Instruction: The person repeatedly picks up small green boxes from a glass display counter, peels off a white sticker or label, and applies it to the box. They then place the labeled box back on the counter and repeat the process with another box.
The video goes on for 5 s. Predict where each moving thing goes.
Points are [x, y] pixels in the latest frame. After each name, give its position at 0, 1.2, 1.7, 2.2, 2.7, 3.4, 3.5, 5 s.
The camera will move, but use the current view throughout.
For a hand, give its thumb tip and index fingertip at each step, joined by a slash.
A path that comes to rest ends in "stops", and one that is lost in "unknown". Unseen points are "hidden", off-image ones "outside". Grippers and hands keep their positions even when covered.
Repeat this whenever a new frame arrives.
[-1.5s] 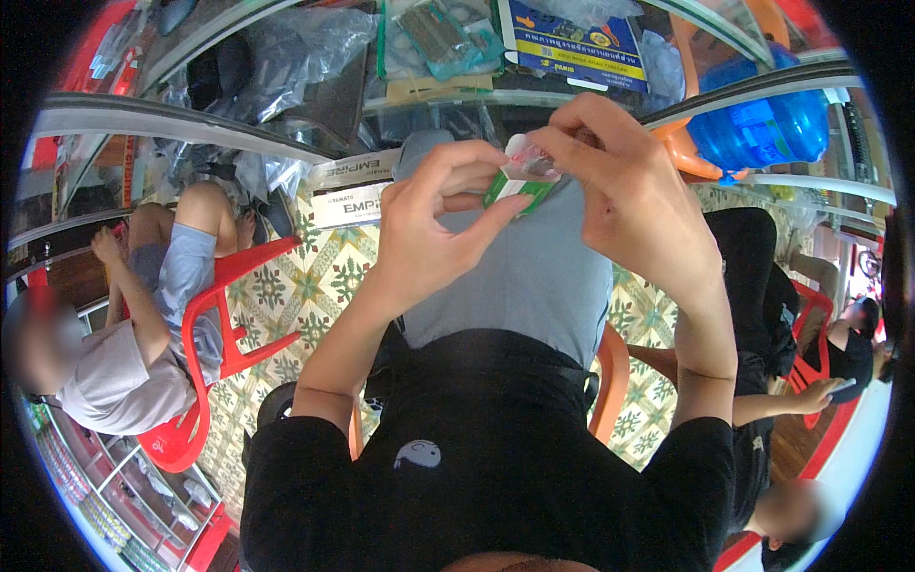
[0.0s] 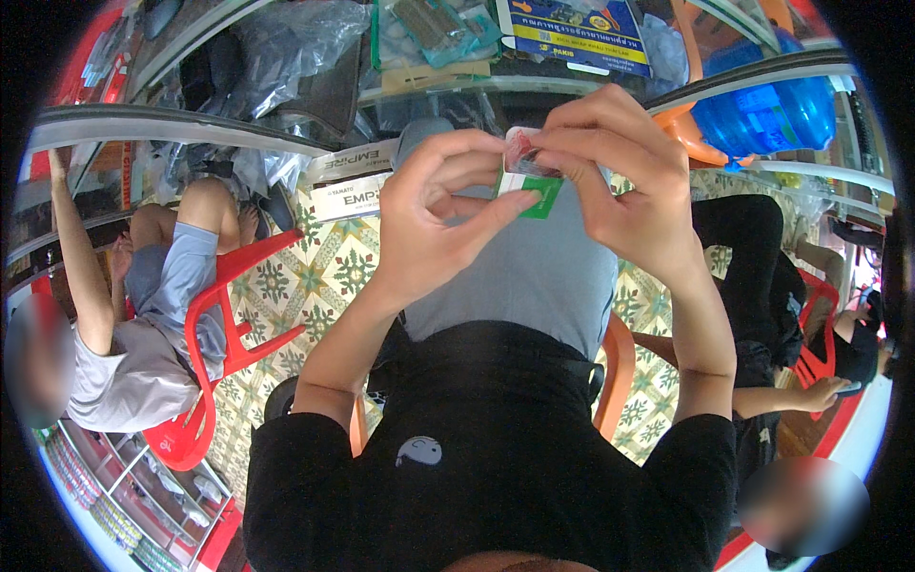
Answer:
bearing in red and clear plastic wrapper: [532, 154] [549, 162] [534, 163] [539, 164] [539, 172] [536, 187] [535, 186] hidden
left hand: [521, 201]/[497, 134] [527, 213]/[522, 174] [523, 208]/[514, 165] [521, 206]/[512, 148] [525, 208]/[520, 150] [525, 216]/[514, 162] [525, 216]/[513, 161] [516, 200]/[503, 146]
right hand: [564, 156]/[547, 142] [555, 177]/[547, 152] [558, 178]/[543, 155] [569, 168]/[559, 155] [579, 179]/[572, 160] [570, 196]/[558, 171] [568, 194]/[556, 170] [553, 206]/[541, 176]

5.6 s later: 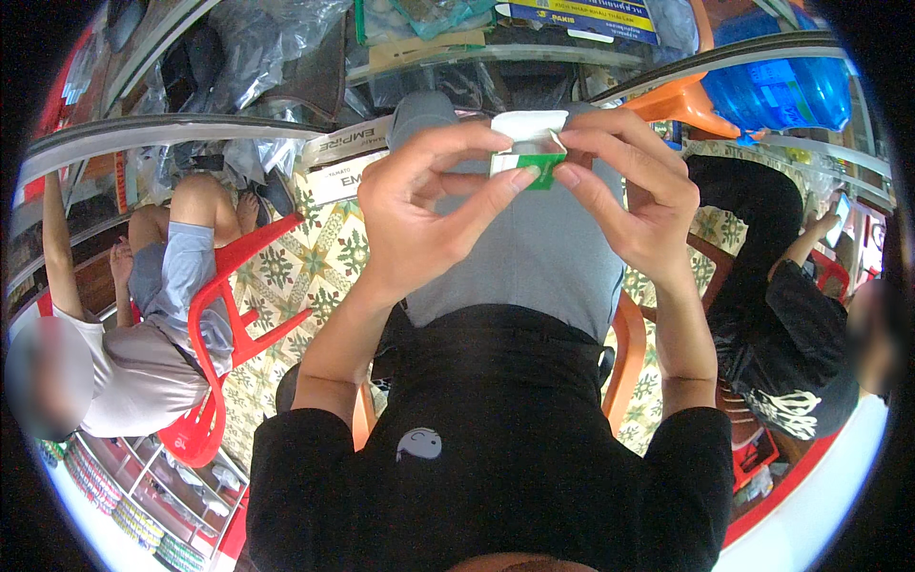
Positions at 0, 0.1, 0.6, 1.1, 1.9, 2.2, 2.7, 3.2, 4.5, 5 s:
small green and white box: [528, 163] [528, 163] [532, 177] [545, 177] [535, 189] [534, 196] [551, 211] [545, 194] outside outside
left hand: [513, 181]/[499, 134] [515, 182]/[500, 134] [524, 188]/[519, 152] [532, 191]/[526, 158] [514, 184]/[517, 159] [521, 186]/[528, 169] [551, 233]/[556, 186] [541, 233]/[542, 156] outside outside
right hand: [560, 175]/[559, 137] [560, 175]/[559, 136] [559, 185]/[556, 164] [581, 159]/[560, 134] [561, 179]/[541, 162] [559, 185]/[542, 167] [570, 190]/[562, 174] [563, 197]/[559, 176] [571, 214]/[573, 204] [563, 211]/[568, 203]

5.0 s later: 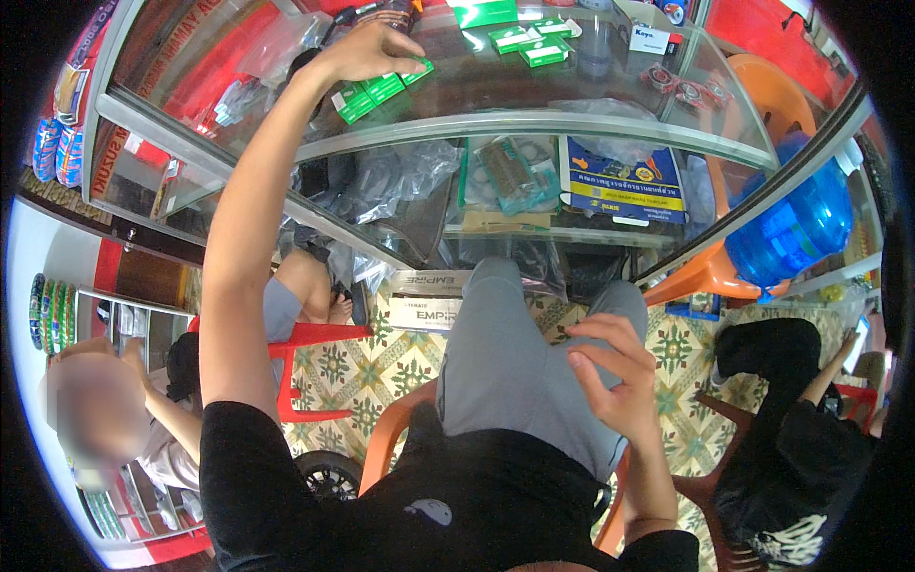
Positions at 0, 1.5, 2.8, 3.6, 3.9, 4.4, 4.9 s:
small green and white box: [509, 40] [496, 54] [549, 318] stops
bearing in red and clear plastic wrapper: [713, 92] [713, 92] [710, 97] [563, 296] [561, 298] [549, 309] hidden
left hand: [421, 70]/[421, 54] [493, 72]/[481, 43] [543, 342]/[531, 285] [550, 324]/[547, 289] [550, 329]/[540, 299] [548, 329]/[537, 291] [541, 333]/[534, 291]
right hand: [573, 358]/[576, 352] [600, 343]/[605, 335] [711, 91]/[717, 91] [559, 308]/[556, 282] [568, 309]/[557, 287] [571, 313]/[557, 292] [567, 328]/[555, 305]

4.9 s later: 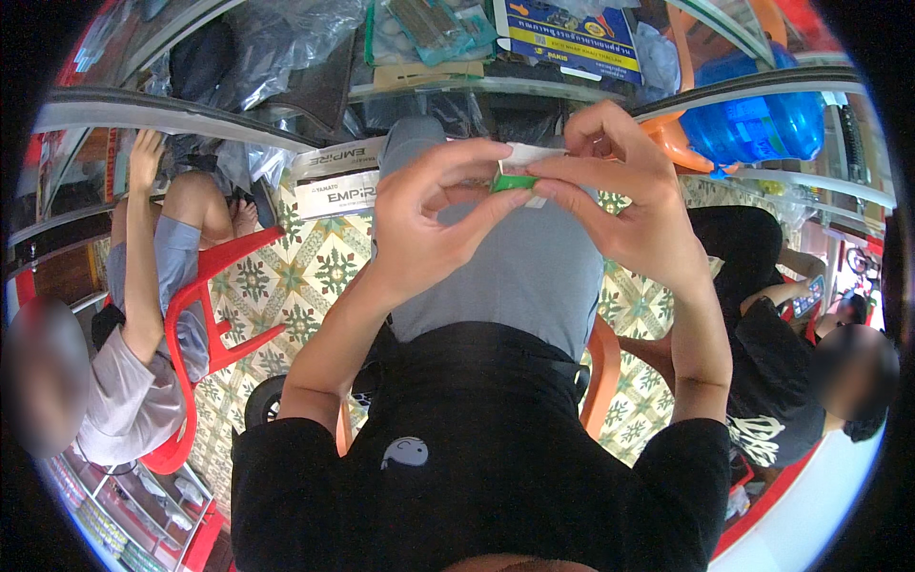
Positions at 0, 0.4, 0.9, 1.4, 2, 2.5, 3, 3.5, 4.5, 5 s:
small green and white box: [518, 180] [525, 184] [532, 191] [534, 204] [533, 217] [545, 226] [514, 213] hidden outside outside
left hand: [513, 202]/[503, 146] [514, 195]/[520, 158] [516, 207]/[525, 175] [516, 200]/[523, 171] [514, 201]/[521, 178] [534, 263]/[551, 196] [506, 245]/[527, 181] outside outside outside
right hand: [551, 194]/[539, 165] [559, 194]/[556, 165] [571, 180]/[565, 155] [554, 193]/[543, 173] [550, 204]/[544, 184] [561, 212]/[560, 196] [541, 242]/[538, 222] [578, 229]/[595, 198] [584, 230]/[594, 214] unknown

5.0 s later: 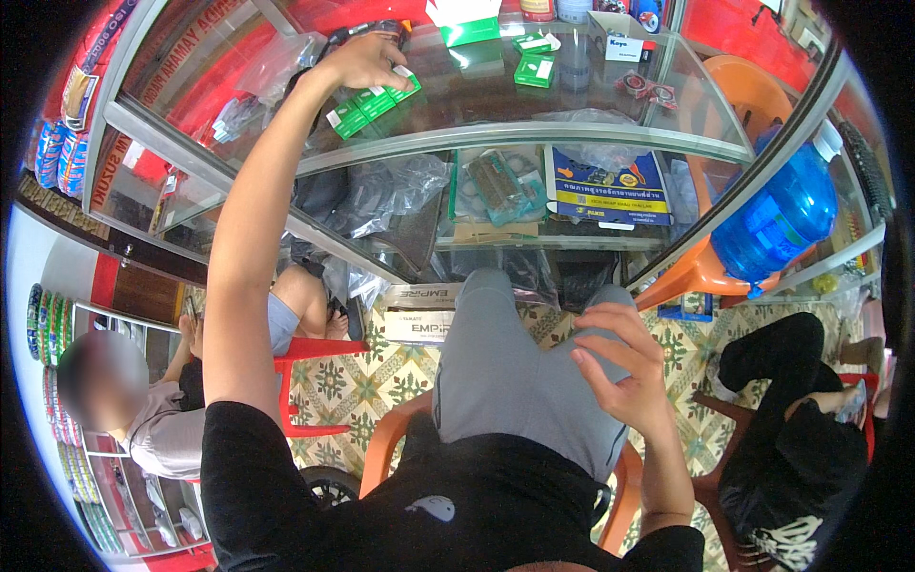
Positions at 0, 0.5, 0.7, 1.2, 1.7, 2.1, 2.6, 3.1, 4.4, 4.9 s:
small green and white box: [535, 70] [535, 70] [535, 70] [600, 66] [583, 278] [566, 277] [545, 310] [540, 309] [524, 282] [531, 286]
bearing in red and clear plastic wrapper: [662, 96] [662, 96] [662, 96] [662, 96] [662, 96] [662, 96] [662, 96] [662, 96] [595, 112] [541, 253]
left hand: [409, 92]/[401, 62] [440, 71]/[424, 37] [519, 67]/[499, 38] [580, 89]/[576, 57] [550, 280]/[582, 257] [550, 297]/[545, 253] [539, 317]/[551, 280] [530, 320]/[542, 288] [517, 295]/[516, 255] [524, 298]/[519, 251]

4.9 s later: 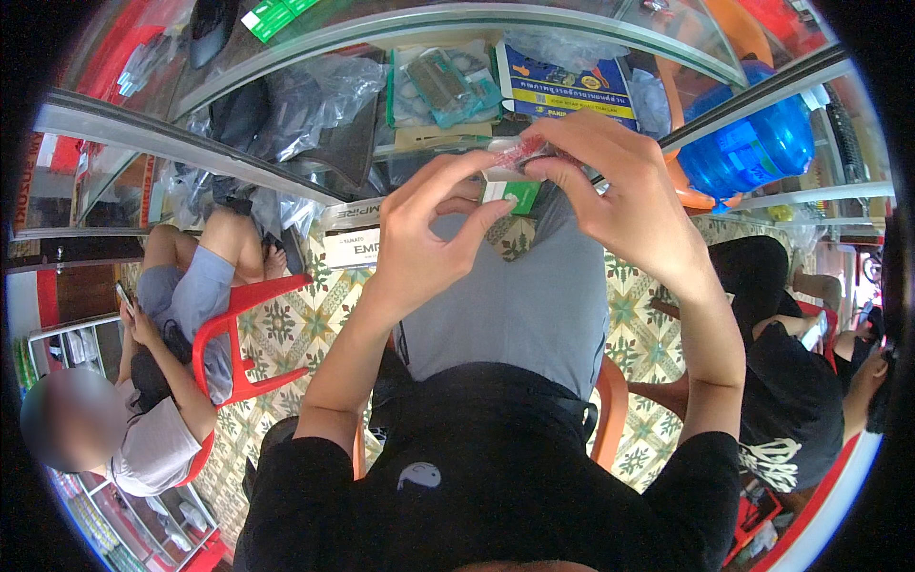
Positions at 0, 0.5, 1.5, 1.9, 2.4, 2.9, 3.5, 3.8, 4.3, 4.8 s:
small green and white box: [510, 193] [514, 198] [515, 194] [511, 207] [513, 208] [525, 209] [539, 227] [549, 244] [551, 248] [530, 259]
bearing in red and clear plastic wrapper: [525, 153] [513, 170] hidden hidden hidden hidden hidden hidden hidden hidden
left hand: [501, 207]/[494, 151] [500, 211]/[483, 148] [504, 219]/[486, 163] [499, 220]/[495, 183] [504, 218]/[501, 190] [511, 225]/[513, 202] [523, 227]/[525, 208] [534, 232]/[537, 216] [538, 234]/[543, 214] [518, 236]/[523, 228]
right hand: [547, 165]/[533, 139] [530, 177]/[521, 161] [527, 218]/[520, 185] [540, 219]/[529, 187] [539, 214]/[534, 191] [549, 197]/[537, 179] [558, 224]/[548, 205] [572, 226]/[560, 214] [574, 230]/[563, 220] [548, 241]/[537, 233]

